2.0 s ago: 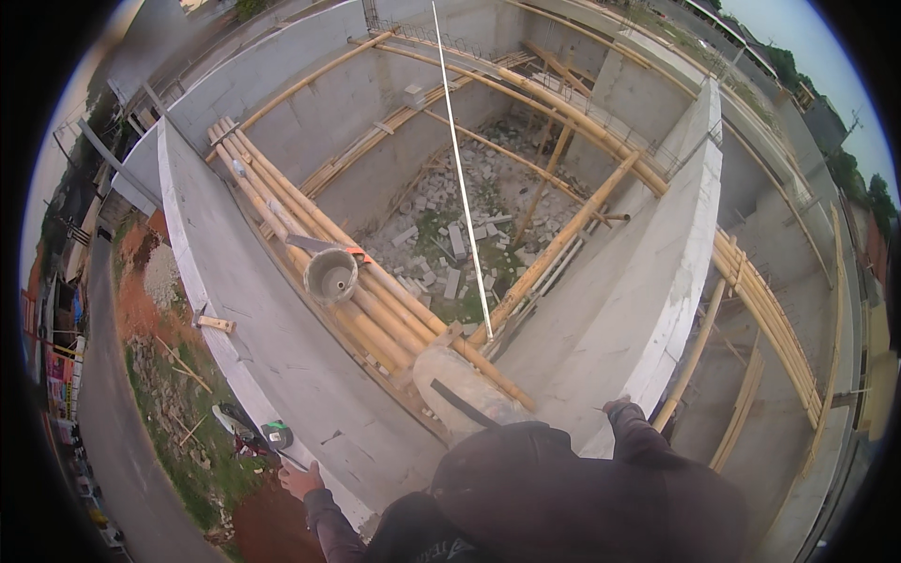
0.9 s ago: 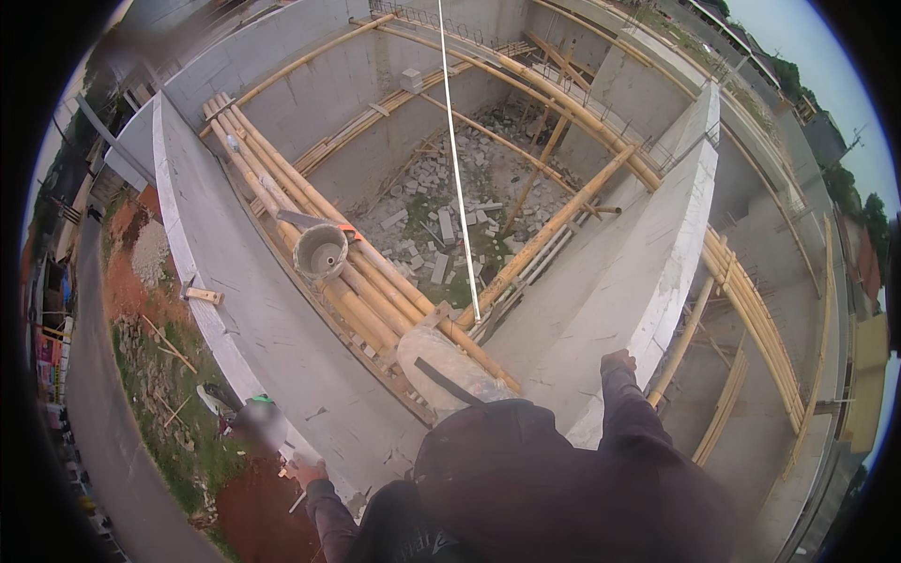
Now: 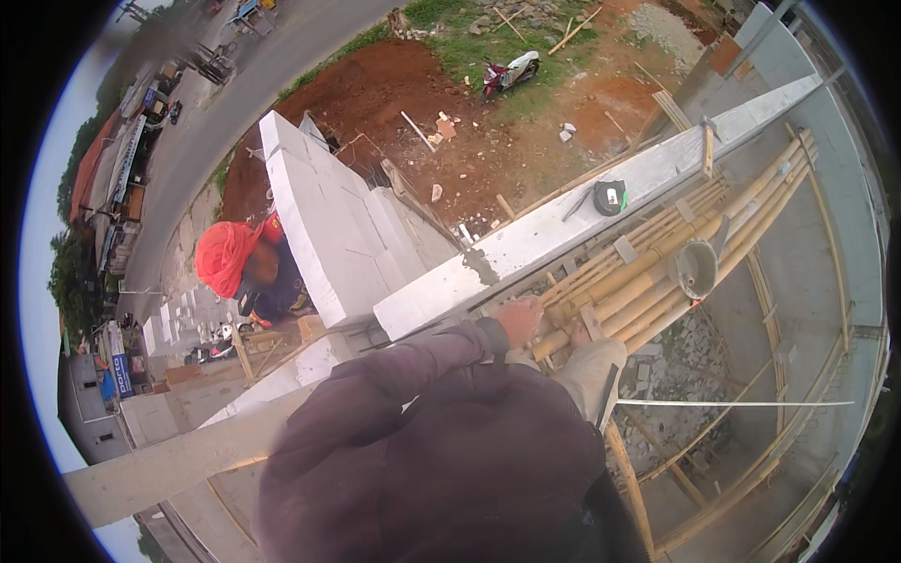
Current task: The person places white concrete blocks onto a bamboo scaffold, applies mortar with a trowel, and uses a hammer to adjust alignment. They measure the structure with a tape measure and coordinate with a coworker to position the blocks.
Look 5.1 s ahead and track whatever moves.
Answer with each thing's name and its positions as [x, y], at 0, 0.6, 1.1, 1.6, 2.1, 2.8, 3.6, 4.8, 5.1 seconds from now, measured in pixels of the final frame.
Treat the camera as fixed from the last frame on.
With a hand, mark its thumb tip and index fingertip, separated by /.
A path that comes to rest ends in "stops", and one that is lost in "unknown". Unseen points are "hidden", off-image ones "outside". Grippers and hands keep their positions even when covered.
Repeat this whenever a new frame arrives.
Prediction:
hammer with wooden handle: [708, 144] [708, 144] [708, 144] [708, 144] [708, 144] [708, 144] [712, 149] [511, 287] [528, 273]
left hand: [532, 331]/[537, 314] [457, 282]/[429, 258] [443, 270]/[422, 251] [441, 268]/[419, 249] [441, 271]/[421, 253] [433, 284]/[415, 262] [432, 295]/[411, 271] [453, 286]/[433, 264] [454, 286]/[434, 264]
right hand: [601, 466]/[607, 461] [619, 437]/[620, 430] [586, 434]/[586, 437] [575, 433]/[575, 437] [577, 431]/[576, 434] [616, 380]/[618, 385] [698, 162]/[707, 168] [504, 299]/[516, 295] [517, 286]/[530, 281]

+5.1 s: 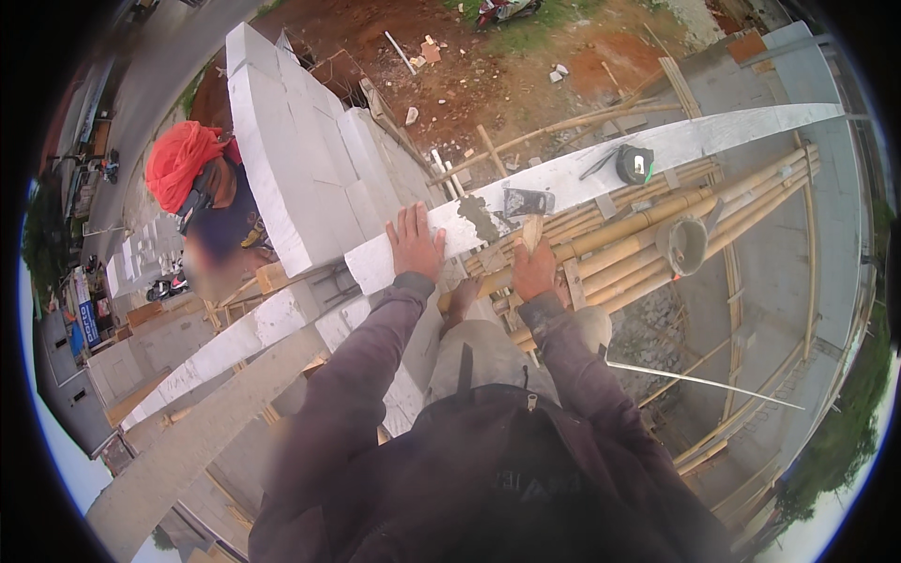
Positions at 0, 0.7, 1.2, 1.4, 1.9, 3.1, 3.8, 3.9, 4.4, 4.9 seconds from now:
hammer with wooden handle: [532, 232] [502, 253] [482, 224] [551, 243] [396, 302] [620, 404] [579, 410] [606, 380] [497, 231] [634, 303]
left hand: [439, 232]/[418, 205] [439, 231]/[418, 204] [432, 229]/[413, 202] [421, 226]/[404, 203] [394, 198]/[391, 209] [463, 277]/[479, 254] [504, 201]/[509, 154] [499, 199]/[500, 148] [513, 133]/[501, 151] [473, 148]/[465, 168]
right hand: [515, 242]/[528, 237] [497, 265]/[513, 258] [476, 237]/[489, 233] [529, 249]/[539, 250] [388, 292]/[382, 289] [611, 393]/[609, 394] [582, 395]/[574, 392] [609, 367]/[601, 364] [478, 224]/[482, 225] [625, 295]/[622, 294]

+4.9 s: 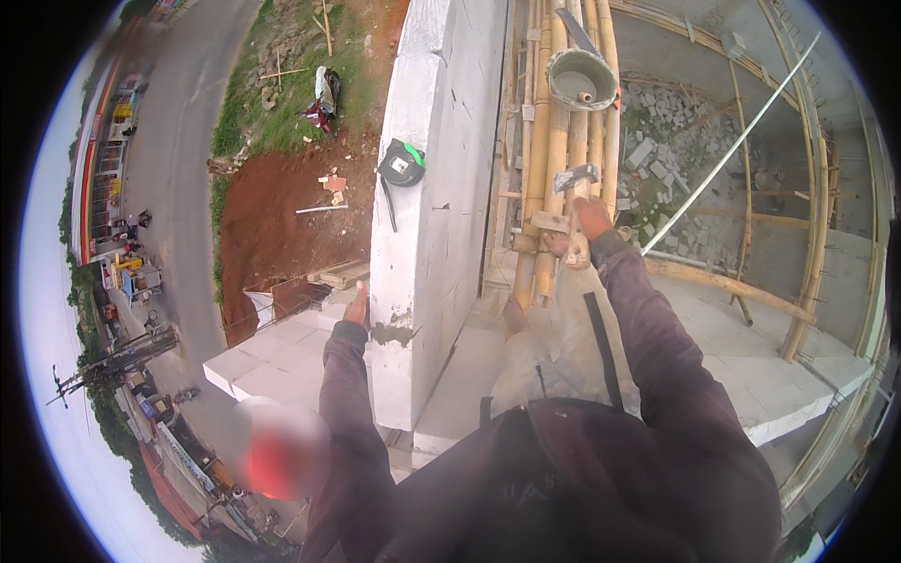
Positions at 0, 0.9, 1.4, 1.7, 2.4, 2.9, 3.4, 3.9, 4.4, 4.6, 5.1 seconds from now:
hammer with wooden handle: [579, 208] [462, 54] [492, 19] [488, 19] [489, 10] [483, 10] [498, 110] [473, 326] [452, 328] [465, 333] [461, 351]
left hand: [360, 281]/[381, 286] [429, 228]/[379, 242] [440, 229]/[386, 239] [440, 231]/[385, 240] [436, 228]/[384, 237] [439, 227]/[383, 236] [404, 268]/[358, 274] [407, 358]/[404, 346] [407, 357]/[404, 345] [410, 360]/[380, 339] [421, 385]/[374, 360]
right hand: [572, 206]/[572, 206] [465, 70]/[477, 59] [507, 40]/[494, 32] [497, 36]/[490, 28] [502, 22]/[488, 19] [495, 20]/[486, 15] [484, 116]/[492, 113] [486, 327]/[480, 312] [467, 327]/[459, 316] [477, 330]/[466, 318] [466, 341]/[461, 335]

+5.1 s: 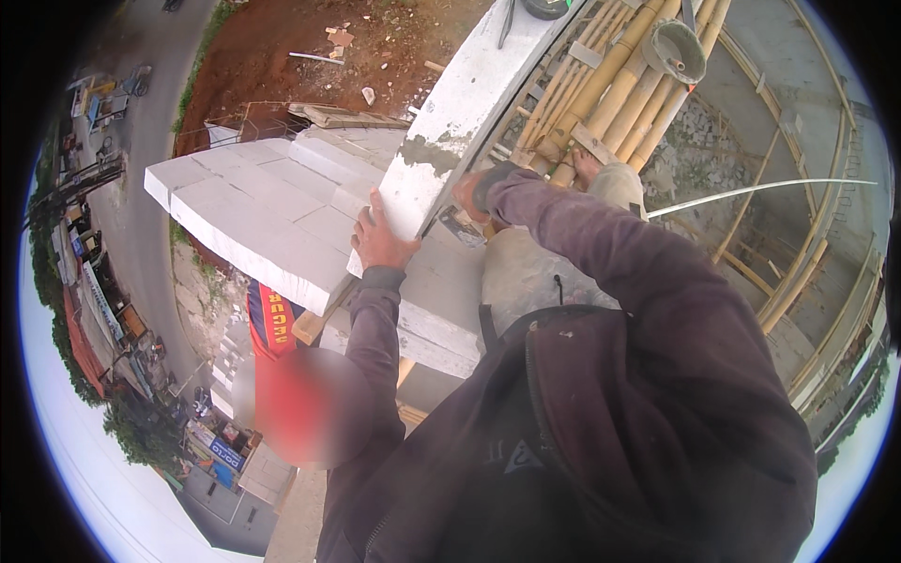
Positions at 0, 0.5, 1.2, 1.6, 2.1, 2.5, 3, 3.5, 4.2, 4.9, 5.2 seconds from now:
hammer with wooden handle: [466, 218] [451, 235] [429, 260] [442, 240] [439, 242] [449, 230] [477, 197] [524, 190] [473, 212] [435, 181] [432, 180]
left hand: [412, 239]/[371, 189] [411, 248]/[370, 193] [401, 269]/[362, 209] [401, 262]/[363, 206] [389, 248]/[383, 218] [390, 248]/[383, 215] [397, 243]/[386, 204] [427, 223]/[411, 230] [389, 240]/[394, 228] [400, 217]/[411, 209] [386, 224]/[409, 211]
right hand: [479, 209]/[471, 201] [472, 230]/[462, 223] [450, 257]/[441, 249] [464, 235]/[452, 227] [461, 240]/[447, 231] [471, 229]/[460, 220] [495, 196]/[485, 182] [538, 209]/[528, 188] [489, 218]/[478, 197] [450, 195]/[442, 174] [447, 193]/[438, 174]

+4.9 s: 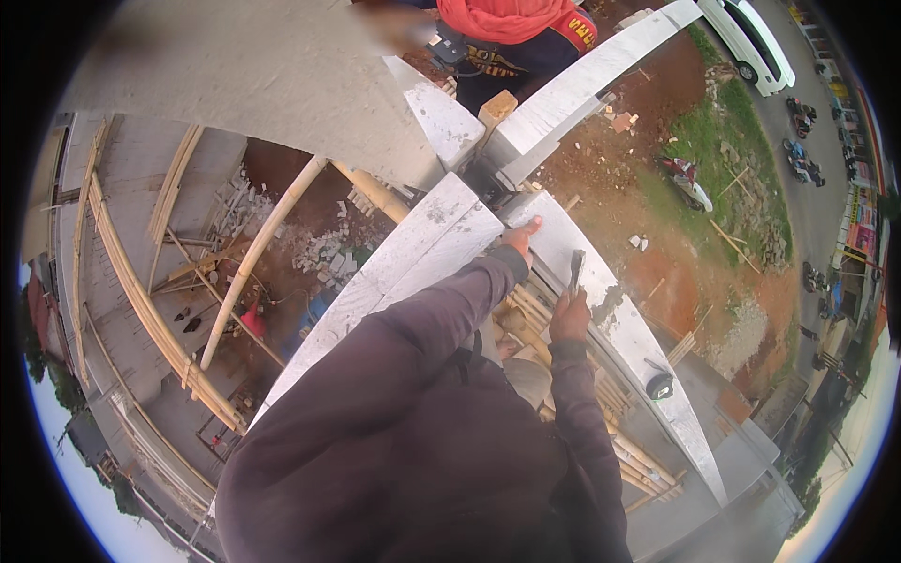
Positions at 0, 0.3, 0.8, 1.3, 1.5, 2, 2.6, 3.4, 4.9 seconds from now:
hammer with wooden handle: [574, 284] [575, 281] [574, 291] [557, 367] [578, 377] [528, 315] [540, 284] [555, 299] [572, 321]
left hand: [537, 223]/[532, 226] [540, 214]/[532, 225] [538, 213]/[526, 228] [539, 293]/[573, 259] [542, 276]/[588, 246] [577, 311]/[623, 285] [621, 298]/[607, 279] stops
right hand: [563, 295]/[576, 289] [563, 292]/[575, 285] [562, 305]/[572, 303] [544, 370]/[552, 373] [568, 375]/[570, 380] [547, 312]/[534, 303] [557, 281]/[545, 274] [572, 297]/[561, 290] [588, 317]/[581, 312]

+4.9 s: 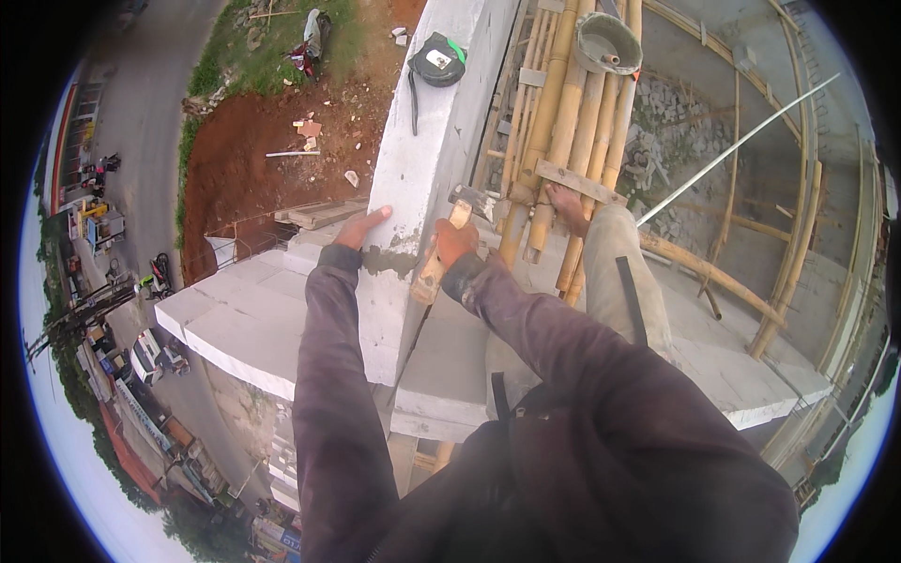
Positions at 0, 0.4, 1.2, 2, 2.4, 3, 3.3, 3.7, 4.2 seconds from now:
hammer with wooden handle: [450, 236] [444, 231] [446, 252] [445, 245] [470, 217] [417, 138] stops
left hand: [388, 209]/[392, 215] [386, 209]/[393, 214] [385, 209]/[391, 216] [388, 209]/[391, 216] [395, 207]/[397, 214] [401, 327]/[358, 327] [398, 329]/[363, 330] [361, 318]/[384, 339] [356, 370]/[370, 361]
right hand: [433, 224]/[436, 230] [428, 222]/[432, 225] [433, 240]/[435, 244] [431, 237]/[439, 235] [459, 237]/[473, 220] [410, 154]/[418, 123] [418, 153]/[422, 123] stops

